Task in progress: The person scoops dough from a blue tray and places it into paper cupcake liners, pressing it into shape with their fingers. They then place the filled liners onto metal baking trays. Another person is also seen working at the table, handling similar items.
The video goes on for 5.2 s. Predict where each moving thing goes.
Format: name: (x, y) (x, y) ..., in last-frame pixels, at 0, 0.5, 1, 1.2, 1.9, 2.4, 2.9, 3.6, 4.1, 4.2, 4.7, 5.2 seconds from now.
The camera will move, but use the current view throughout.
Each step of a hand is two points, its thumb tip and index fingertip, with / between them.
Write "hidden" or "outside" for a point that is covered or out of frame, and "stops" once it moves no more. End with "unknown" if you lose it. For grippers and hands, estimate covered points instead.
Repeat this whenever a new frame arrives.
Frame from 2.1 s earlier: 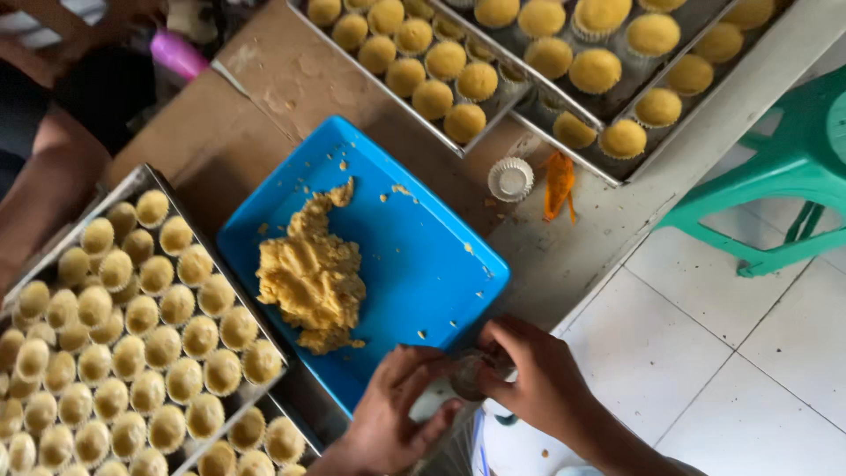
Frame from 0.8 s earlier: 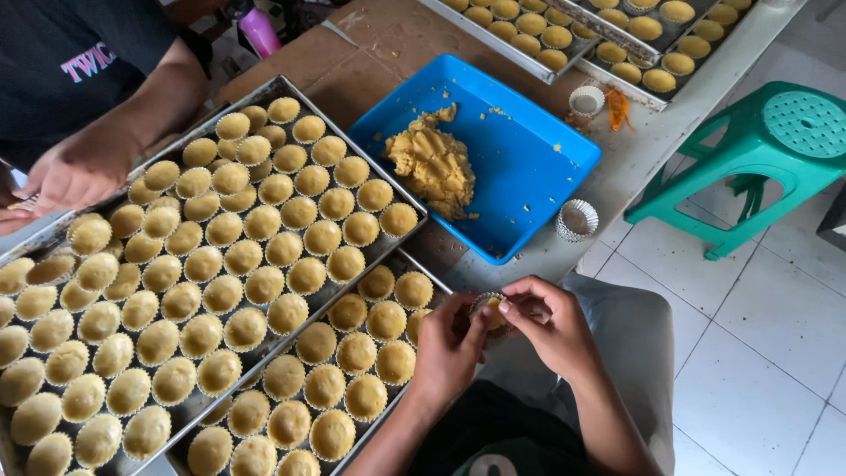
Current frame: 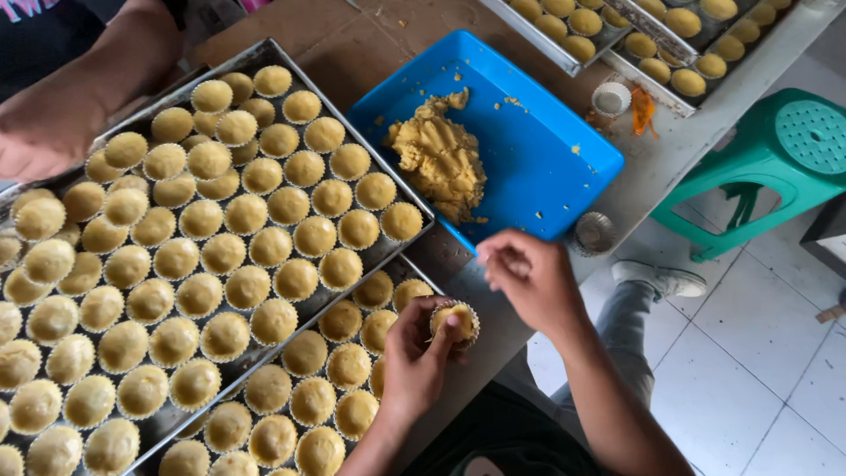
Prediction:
small fluted tart mold lined with dough: (453, 324) (441, 309) (444, 303) (444, 297) (448, 308) (444, 313) (442, 319) (441, 313) (441, 319) (448, 322) (451, 328) (455, 318)
small piece of yellow dough: hidden (464, 213) (476, 218) (483, 232) (471, 292) (452, 301) (481, 291) (479, 225) stops
left hand: (454, 314)/(455, 305) (429, 304)/(440, 295) (431, 303)/(441, 288) (429, 300)/(439, 277) (456, 310)/(450, 288) (437, 306)/(443, 297) (441, 308)/(443, 299) (437, 306)/(444, 288) (455, 319)/(446, 296) (459, 325)/(443, 294) (448, 315)/(453, 323) (451, 314)/(453, 301)
right hand: (487, 259)/(479, 259) (459, 211)/(467, 226) (469, 220)/(467, 213) (479, 240)/(493, 224) (459, 296)/(474, 293) (448, 320)/(448, 285) (476, 299)/(484, 285) (485, 230)/(497, 230) (483, 237)/(481, 217) (477, 248)/(477, 232) (447, 320)/(451, 318) (459, 304)/(470, 314)

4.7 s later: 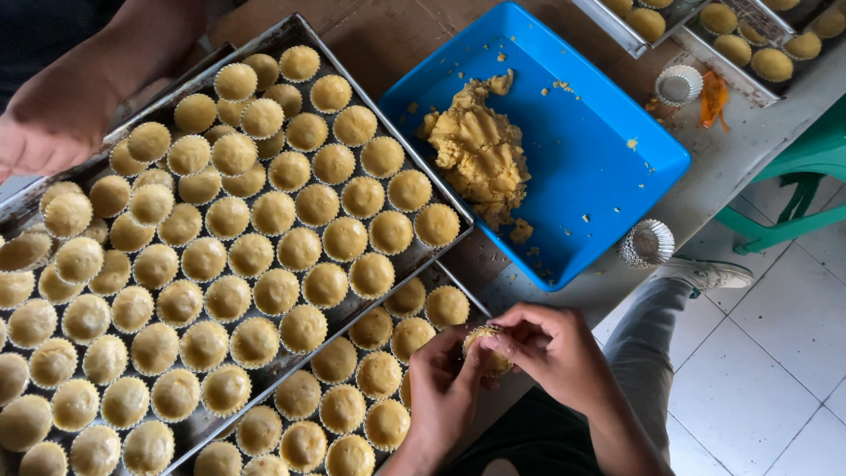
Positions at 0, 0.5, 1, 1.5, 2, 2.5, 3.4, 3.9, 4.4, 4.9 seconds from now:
left hand: (487, 338)/(491, 343) (493, 342)/(491, 321) (491, 348)/(495, 326) (488, 348)/(497, 341) (497, 350)/(495, 346) (496, 348)/(492, 321) (495, 347)/(499, 342) (495, 347)/(492, 343) (490, 347)/(496, 345) (498, 352)/(487, 341)
right hand: (486, 343)/(489, 339) (499, 327)/(510, 337) (490, 356)/(493, 335) (503, 337)/(501, 339) (497, 346)/(493, 325) (503, 338)/(514, 347) (497, 349)/(506, 345) (497, 341)/(495, 329) (492, 346)/(501, 346) (493, 341)/(498, 337)

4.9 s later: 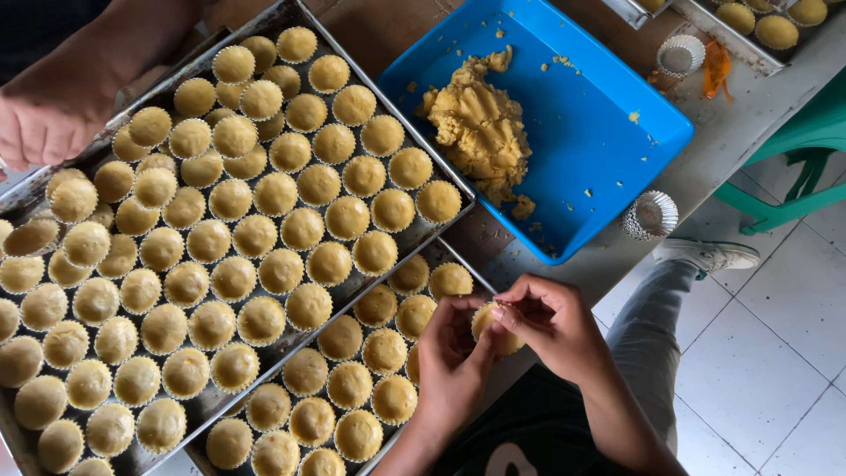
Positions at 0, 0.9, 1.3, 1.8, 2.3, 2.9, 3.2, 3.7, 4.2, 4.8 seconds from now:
small fluted tart mold lined with dough: (498, 328) (498, 321) (497, 327) (496, 330) (497, 328) (497, 322) (490, 319) (495, 320) (481, 315) (475, 319)
left hand: (500, 321)/(489, 311) (496, 317)/(492, 309) (491, 314)/(490, 318) (492, 316)/(492, 314) (496, 318)/(472, 302) (495, 319)/(474, 303) (486, 315)/(475, 311) (493, 312)/(485, 311) (479, 308)/(462, 312) (479, 312)/(477, 297)
right hand: (495, 312)/(500, 309) (497, 306)/(504, 307) (491, 313)/(490, 306) (491, 316)/(495, 313) (492, 312)/(488, 306) (487, 307)/(489, 307) (480, 320)/(476, 298) (487, 307)/(481, 304) (479, 309)/(475, 290) (507, 288)/(492, 296)

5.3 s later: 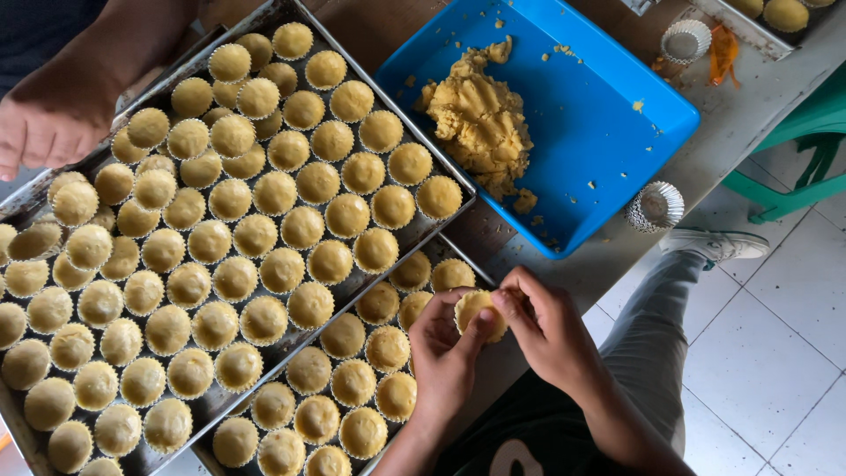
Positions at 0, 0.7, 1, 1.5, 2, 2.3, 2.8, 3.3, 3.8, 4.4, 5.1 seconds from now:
left hand: (489, 311)/(479, 299) (497, 318)/(479, 289) (490, 311)/(484, 297) (483, 307)/(486, 304) (490, 307)/(487, 296) (485, 307)/(475, 300) (491, 310)/(486, 289) (487, 309)/(474, 300) (480, 303)/(473, 307) (478, 303)/(462, 302) (469, 306)/(471, 292)
right hand: (496, 296)/(506, 313) (540, 288)/(556, 291) (540, 282)/(544, 296) (516, 288)/(528, 322) (493, 299)/(499, 317) (516, 285)/(504, 302) (488, 305)/(496, 318) (503, 286)/(510, 313) (490, 309)/(485, 303) (541, 224)/(517, 217) (548, 206)/(533, 188)

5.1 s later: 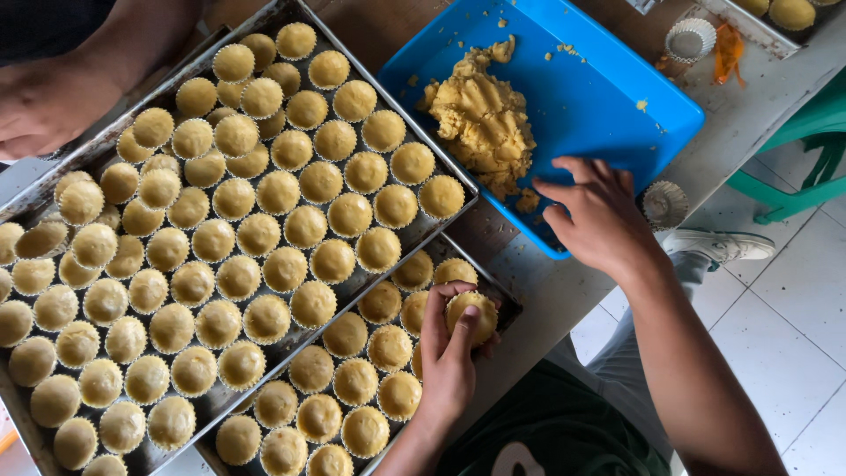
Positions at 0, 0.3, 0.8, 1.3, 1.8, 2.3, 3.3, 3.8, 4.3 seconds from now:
left hand: (471, 308)/(473, 294) (456, 313)/(465, 291) (457, 317)/(466, 290) (475, 301)/(471, 297) (477, 302)/(474, 300) (483, 308)/(464, 301) (457, 314)/(457, 299) (488, 303)/(491, 293) (481, 303)/(482, 286)
right hand: (551, 207)/(536, 189) (499, 280)/(498, 250) (487, 295)/(478, 285) (562, 219)/(534, 212) (552, 223)/(543, 194) (560, 230)/(548, 179) (495, 296)/(489, 302) (479, 304)/(487, 299) (508, 276)/(492, 291)

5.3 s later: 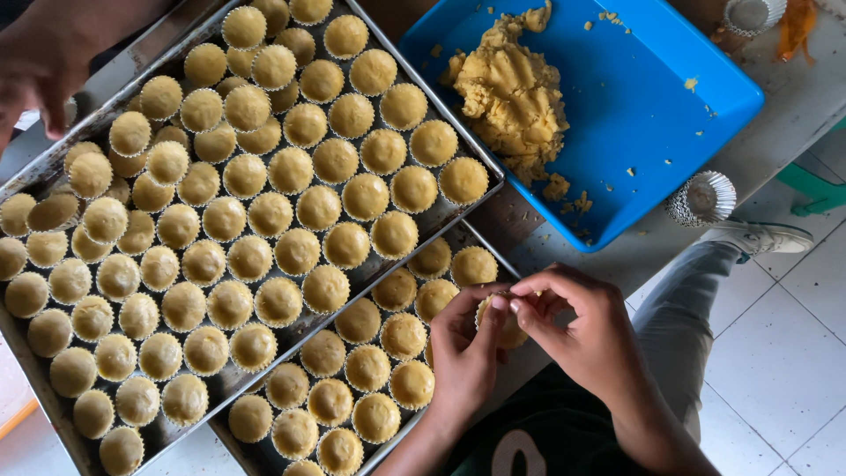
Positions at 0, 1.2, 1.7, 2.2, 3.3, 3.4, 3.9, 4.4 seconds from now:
small fluted tart mold lined with dough: (504, 321) (499, 321) (514, 308) (521, 300) (531, 302) (530, 301) (521, 289) (554, 230)
left hand: (503, 297)/(514, 293) (497, 296)/(502, 300) (501, 296)/(511, 282) (507, 306)/(505, 285) (511, 305)/(513, 276) (508, 306)/(507, 280) (505, 305)/(496, 278) (498, 306)/(492, 277)
right hand: (516, 305)/(512, 295) (588, 215)/(560, 189) (516, 287)/(507, 278) (523, 281)/(509, 270) (543, 254)/(513, 272) (544, 253)/(522, 268) (526, 305)/(524, 257) (539, 269)/(574, 186)

